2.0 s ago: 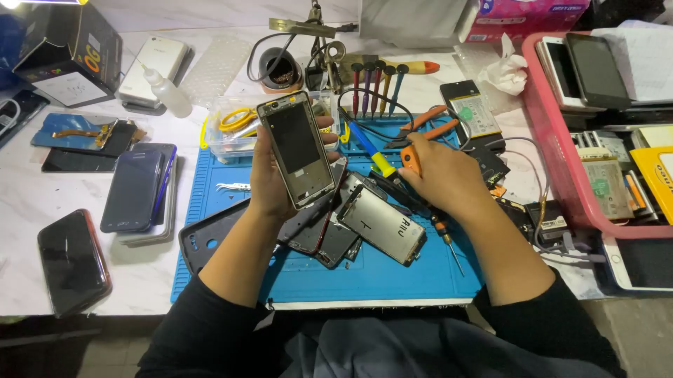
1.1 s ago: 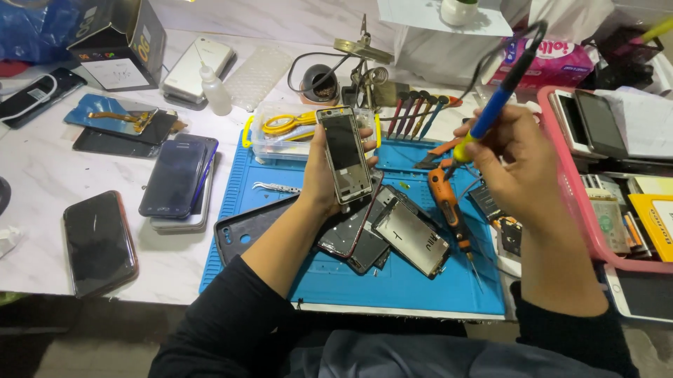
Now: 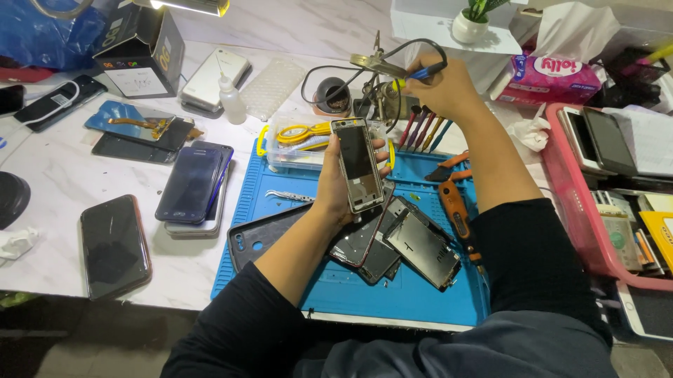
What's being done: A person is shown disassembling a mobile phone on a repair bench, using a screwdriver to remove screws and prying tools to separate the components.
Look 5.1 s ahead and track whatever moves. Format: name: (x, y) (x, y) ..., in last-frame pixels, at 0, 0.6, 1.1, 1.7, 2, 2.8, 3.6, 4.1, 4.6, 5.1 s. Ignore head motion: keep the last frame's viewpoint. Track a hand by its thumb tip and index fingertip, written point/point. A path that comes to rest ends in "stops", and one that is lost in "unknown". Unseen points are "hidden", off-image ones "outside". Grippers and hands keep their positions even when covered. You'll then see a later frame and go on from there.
silver phone frame with black center: (357, 164) (359, 165) (362, 168) (423, 179) (406, 169) (402, 163) (384, 147) (374, 139) (361, 136) (360, 136)
blue and yellow soldering iron: (416, 76) (412, 89) (420, 93) stops
orange and black rotary tool: (459, 217) (459, 217) (459, 225) (613, 180) (635, 209) (621, 181) (570, 148) (488, 203) (417, 242) (415, 242)
left hand: (332, 134)/(373, 132) (334, 134)/(376, 134) (336, 137)/(376, 137) (395, 137)/(452, 147) (381, 131)/(438, 140) (376, 130)/(427, 131) (352, 117)/(409, 108) (343, 113)/(396, 106) (321, 111)/(380, 91) (318, 112)/(377, 89)
right hand: (405, 86)/(410, 82) (419, 101)/(425, 69) (440, 203)/(452, 187) (639, 168)/(630, 128) outside outside/(664, 167) (594, 175)/(573, 149) (495, 243)/(494, 202) (420, 254)/(405, 218) (417, 256)/(402, 220)

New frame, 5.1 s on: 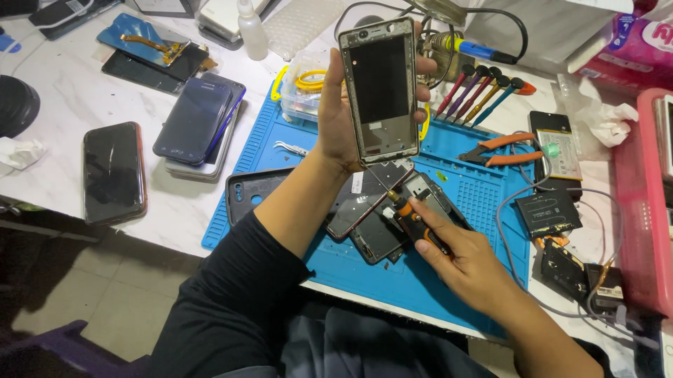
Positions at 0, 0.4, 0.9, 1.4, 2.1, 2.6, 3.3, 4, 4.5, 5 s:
silver phone frame with black center: (381, 91) (380, 91) (384, 94) (385, 96) (402, 109) (410, 119) (421, 128) (441, 142) (438, 139) (442, 145)
orange and black rotary tool: (422, 230) (422, 230) (422, 228) (421, 227) (425, 224) (430, 222) (438, 220) (449, 215) stops
left hand: (332, 53)/(414, 32) (332, 55)/(413, 32) (337, 60)/(416, 42) (340, 63)/(420, 48) (362, 73)/(442, 64) (375, 80)/(452, 80) (394, 95)/(462, 88) (421, 106)/(487, 139) (420, 102)/(483, 137) (425, 106)/(487, 146)
right hand: (421, 245)/(414, 201) (419, 245)/(412, 201) (421, 244)/(415, 199) (420, 244)/(415, 199) (425, 240)/(422, 196) (429, 239)/(425, 193) (434, 235)/(433, 188) (445, 231)/(449, 183) (443, 233)/(446, 185) (448, 231)/(451, 183)

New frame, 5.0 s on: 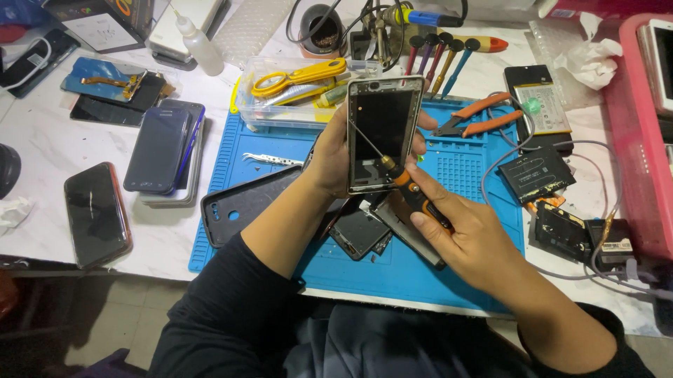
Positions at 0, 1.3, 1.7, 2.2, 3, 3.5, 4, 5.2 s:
silver phone frame with black center: (383, 134) (370, 122) (386, 135) (399, 144) (388, 135) (383, 133) (382, 130) (296, 89)
orange and black rotary tool: (417, 200) (414, 206) (422, 198) (433, 189) (439, 179) (443, 174) (446, 174) (419, 186)
left hand: (353, 98)/(432, 126) (342, 86)/(407, 76) (359, 96)/(433, 126) (379, 104)/(439, 133) (358, 95)/(429, 117) (347, 91)/(421, 106) (340, 91)/(418, 94) (233, 84)/(294, 30)
right hand: (419, 218)/(414, 168) (414, 225)/(403, 170) (420, 217)/(414, 165) (431, 209)/(432, 155) (438, 201)/(441, 146) (442, 197)/(447, 144) (444, 193)/(452, 138) (419, 202)/(418, 155)

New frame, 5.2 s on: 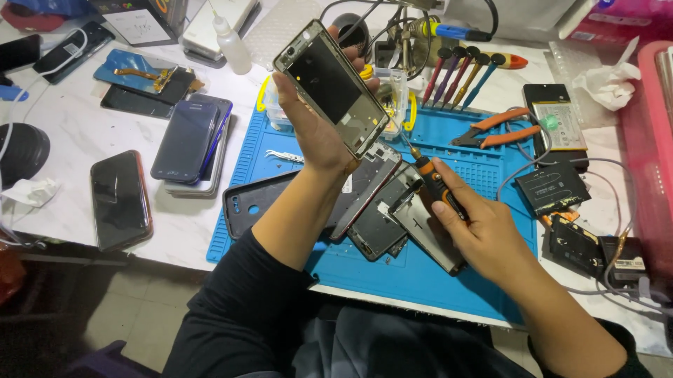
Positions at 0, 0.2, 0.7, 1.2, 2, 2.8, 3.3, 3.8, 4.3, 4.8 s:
silver phone frame with black center: (331, 89) (331, 89) (332, 87) (332, 87) (359, 102) (386, 121) (402, 132) (409, 138) (400, 130) (382, 116)
orange and black rotary tool: (439, 190) (439, 190) (440, 191) (440, 191) (445, 187) (452, 183) (461, 179) (467, 175) (460, 180) (451, 185)
left hand: (274, 79)/(334, 33) (276, 78)/(335, 32) (277, 77)/(338, 30) (278, 76)/(339, 31) (310, 83)/(372, 50) (343, 95)/(404, 70) (367, 111)/(422, 88) (380, 116)/(433, 106) (370, 112)/(422, 97) (345, 103)/(398, 76)
right hand: (439, 206)/(439, 161) (438, 206)/(437, 160) (440, 207)/(438, 161) (440, 206)/(439, 160) (444, 205)/(444, 158) (452, 201)/(455, 151) (461, 197)/(466, 147) (465, 195)/(473, 146) (458, 199)/(464, 149) (449, 204)/(451, 155)

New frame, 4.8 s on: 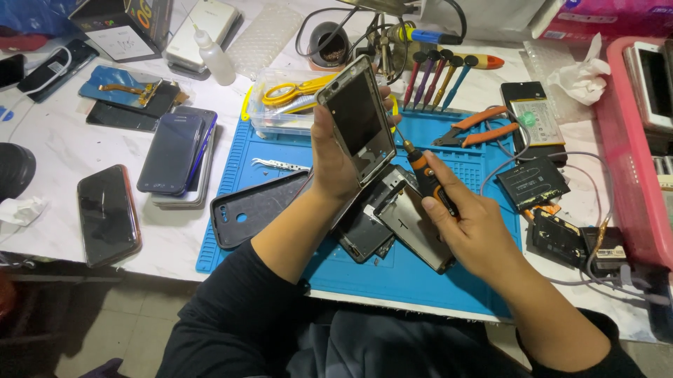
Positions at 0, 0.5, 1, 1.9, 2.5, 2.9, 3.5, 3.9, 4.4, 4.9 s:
silver phone frame with black center: (357, 121) (341, 109) (361, 120) (356, 117) (355, 118) (355, 119) (356, 120) (359, 122) (365, 126) (365, 126)
left hand: (319, 109)/(372, 81) (292, 103)/(350, 59) (328, 114)/(381, 89) (314, 115)/(371, 83) (314, 116)/(370, 87) (318, 115)/(368, 85) (321, 120)/(368, 85) (325, 119)/(375, 88) (327, 120)/(382, 97) (321, 117)/(383, 92)

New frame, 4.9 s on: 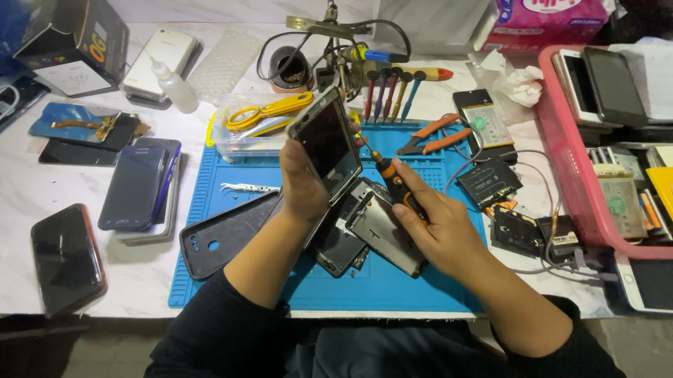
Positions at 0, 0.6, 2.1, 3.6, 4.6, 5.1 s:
silver phone frame with black center: (326, 145) (313, 138) (277, 122) (302, 132) (338, 147) (333, 147)
orange and black rotary tool: (403, 192) (410, 195) (386, 200) (389, 197) (403, 189) (400, 191)
left hand: (282, 140)/(340, 112) (264, 125)/(323, 90) (223, 121)/(279, 77) (256, 129)/(308, 99) (303, 136)/(355, 123) (297, 140)/(344, 116)
right hand: (401, 209)/(399, 164) (401, 209)/(404, 170) (386, 217)/(382, 171) (388, 211)/(381, 169) (400, 205)/(396, 159) (401, 207)/(396, 162)

